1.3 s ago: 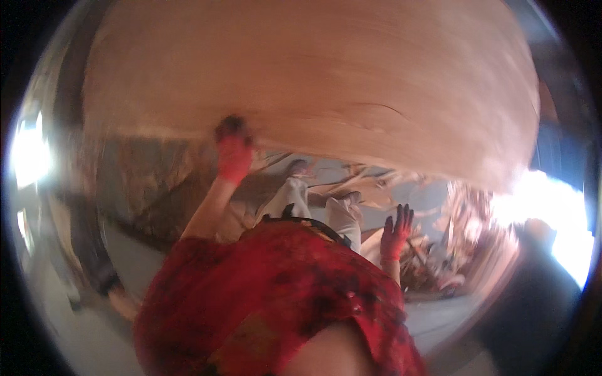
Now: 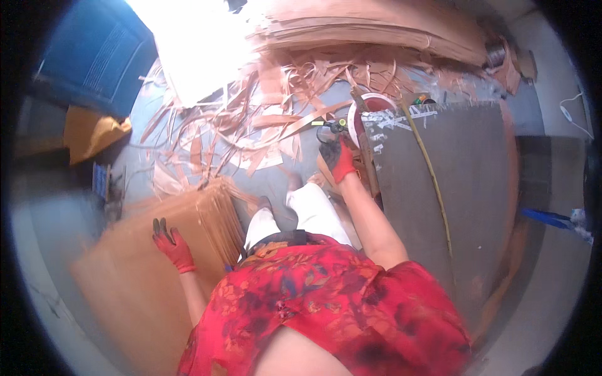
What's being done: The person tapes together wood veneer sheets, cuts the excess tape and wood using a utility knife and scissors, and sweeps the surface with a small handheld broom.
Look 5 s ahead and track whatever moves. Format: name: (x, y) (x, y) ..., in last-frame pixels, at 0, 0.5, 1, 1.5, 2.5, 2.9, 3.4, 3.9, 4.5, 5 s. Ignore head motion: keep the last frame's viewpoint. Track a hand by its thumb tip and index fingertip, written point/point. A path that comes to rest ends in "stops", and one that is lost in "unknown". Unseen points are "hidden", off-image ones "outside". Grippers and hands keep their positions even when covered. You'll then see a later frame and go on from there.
small straw hand broom: (360, 102) (365, 117) (356, 123) (358, 116) (328, 302) outside outside outside outside outside
left hand: (173, 231)/(164, 220) (175, 177)/(173, 173) (181, 107)/(182, 107) (177, 106)/(178, 109) (311, 173)/(309, 168) (354, 282)/(354, 276) (353, 327)/(354, 320) (356, 322)/(358, 316) (354, 327)/(354, 322) (350, 331)/(351, 325)
right hand: (339, 135)/(334, 138) (358, 105)/(350, 99) (345, 130)/(339, 133) (349, 122)/(346, 119) (288, 296)/(292, 298) outside outside outside outside outside

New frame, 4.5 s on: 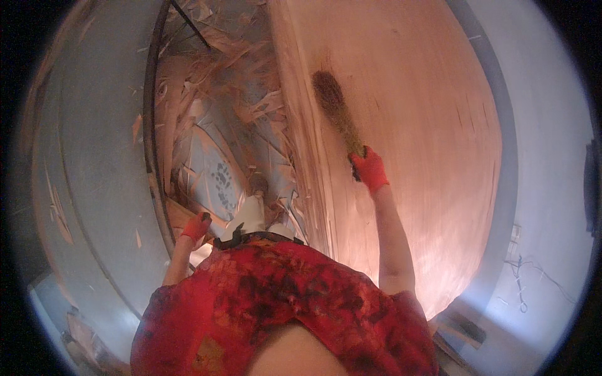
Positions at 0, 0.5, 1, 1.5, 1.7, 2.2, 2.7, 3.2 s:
small straw hand broom: (340, 118) (345, 126) (357, 88) (323, 106) (320, 114) (318, 193) (370, 277) (341, 348)
left hand: (209, 220)/(208, 219) (215, 220)/(213, 218) (208, 216)/(204, 213) (208, 172)/(206, 169) (211, 166)/(210, 165) (235, 177)/(236, 169) (345, 189)/(362, 172) (309, 197)/(327, 188)
right hand: (348, 153)/(355, 150) (352, 172)/(360, 166) (354, 128)/(364, 124) (327, 145)/(337, 142) (317, 160)/(331, 157) (306, 236)/(323, 229) (328, 303)/(333, 298) (319, 327)/(322, 321)

